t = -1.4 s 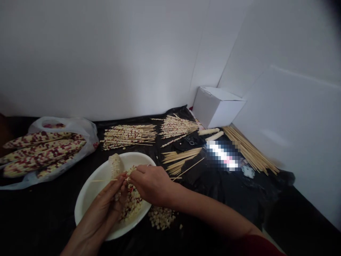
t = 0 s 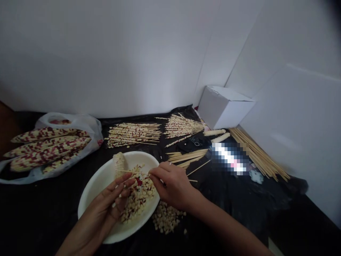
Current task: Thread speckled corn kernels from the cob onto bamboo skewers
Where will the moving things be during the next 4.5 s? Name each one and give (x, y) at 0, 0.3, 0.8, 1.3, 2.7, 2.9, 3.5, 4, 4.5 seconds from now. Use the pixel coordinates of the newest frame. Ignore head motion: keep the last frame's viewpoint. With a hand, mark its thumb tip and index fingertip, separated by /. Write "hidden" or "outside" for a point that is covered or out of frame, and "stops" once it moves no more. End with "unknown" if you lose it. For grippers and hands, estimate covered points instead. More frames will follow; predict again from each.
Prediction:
bamboo skewer: (149, 174) (147, 175) (144, 170) (139, 174) (131, 197) (133, 196) stops
handful of speckled corn kernels: (117, 200) (120, 200) (112, 204) (97, 212) (89, 224) (90, 222) (90, 221) (94, 221) (100, 222)
left hand: (127, 189)/(129, 175) (123, 185)/(129, 174) (117, 190)/(122, 175) (105, 192)/(107, 182) (96, 196)/(95, 190) (97, 197)/(96, 189) (96, 196)/(95, 190) (99, 197)/(98, 191) (108, 198)/(108, 193)
right hand: (153, 178)/(150, 177) (152, 180)/(146, 175) (151, 175)/(144, 167) (154, 183)/(143, 174) (153, 199)/(133, 196) (154, 197)/(134, 196) (153, 199)/(134, 196) (152, 200)/(133, 199) (151, 203)/(132, 202)

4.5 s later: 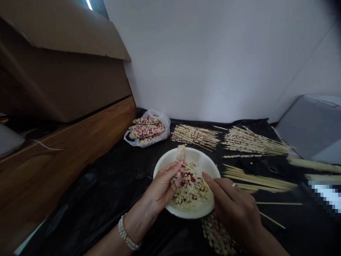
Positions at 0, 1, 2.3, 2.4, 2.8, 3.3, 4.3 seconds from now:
bamboo skewer: (202, 176) (210, 173) (206, 171) (206, 171) (203, 173) (202, 175) (203, 172)
handful of speckled corn kernels: (174, 180) (182, 181) (173, 174) (172, 174) stops
left hand: (180, 166)/(181, 162) (185, 171)/(193, 169) (177, 162)/(180, 155) (175, 161)/(178, 153) (174, 160)/(176, 154) (174, 160)/(174, 155) (175, 163)/(176, 156)
right hand: (217, 190)/(204, 176) (216, 182)/(211, 166) (218, 185)/(209, 171) (217, 185)/(209, 171) (218, 186)/(208, 171) (214, 188)/(206, 174) (221, 187)/(210, 172)

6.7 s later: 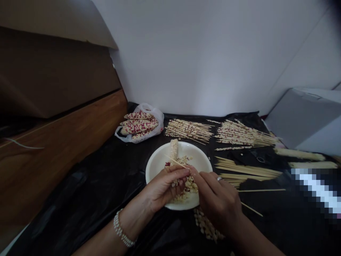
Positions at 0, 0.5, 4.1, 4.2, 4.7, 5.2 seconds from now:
bamboo skewer: (193, 171) (195, 167) (205, 157) (201, 156) (185, 153) (182, 156)
handful of speckled corn kernels: (175, 184) (165, 170) hidden (172, 158) (159, 162) (167, 167)
left hand: (188, 172)/(187, 169) (169, 161)/(173, 156) unknown
right hand: (200, 182)/(191, 168) (202, 175)/(198, 164) (216, 170)/(208, 156) (213, 168)/(205, 154) (202, 160)/(187, 150) (193, 162)/(181, 152)

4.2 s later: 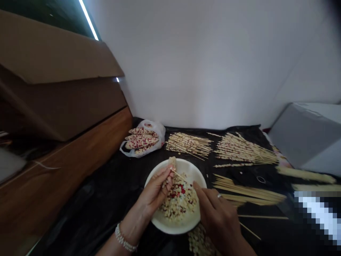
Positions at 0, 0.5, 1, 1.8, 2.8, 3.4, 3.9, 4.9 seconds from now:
bamboo skewer: (192, 184) (177, 182) (175, 183) (182, 183) (181, 187) stops
handful of speckled corn kernels: (166, 183) (155, 187) (161, 193) (158, 188) stops
left hand: (172, 172)/(172, 167) (161, 174)/(161, 168) (167, 180)/(168, 177) (164, 178)/(166, 170) (163, 175)/(165, 170) (163, 177)/(164, 171) (165, 177)/(166, 172) (166, 174)/(166, 176)
right hand: (202, 198)/(194, 184) (190, 192)/(177, 179) (182, 192)/(174, 180) (193, 194)/(182, 181) (193, 200)/(182, 186) (194, 199)/(183, 186) (195, 201)/(181, 186) (189, 200)/(184, 192)

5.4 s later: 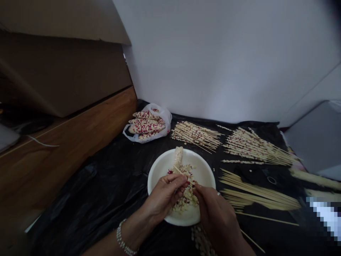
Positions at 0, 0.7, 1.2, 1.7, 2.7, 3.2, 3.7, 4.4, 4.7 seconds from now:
handful of speckled corn kernels: (170, 181) (171, 181) (166, 179) (166, 180) (166, 181) (166, 182) (167, 181) (177, 199) (168, 179)
left hand: (187, 176)/(188, 180) (175, 174)/(183, 166) (175, 169)/(175, 161) (173, 167)/(175, 160) (172, 168)/(171, 162) (173, 168)/(174, 162) (173, 168)/(174, 165) (189, 182)/(191, 182) (175, 178)/(178, 161)
right hand: (198, 196)/(194, 191) (203, 191)/(199, 179) (203, 193)/(197, 181) (203, 195)/(195, 182) (204, 195)/(197, 182) (205, 197)/(196, 185) (204, 197)/(197, 184) (199, 197)/(196, 181) (204, 194)/(200, 178)

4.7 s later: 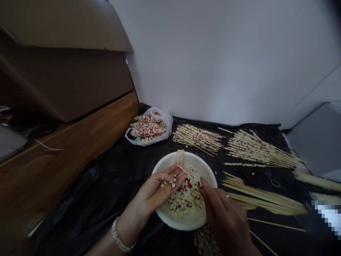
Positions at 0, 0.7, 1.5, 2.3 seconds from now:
left hand: (177, 181)/(180, 164) (173, 169)/(176, 168) (174, 172)/(175, 162) (176, 172)/(177, 165)

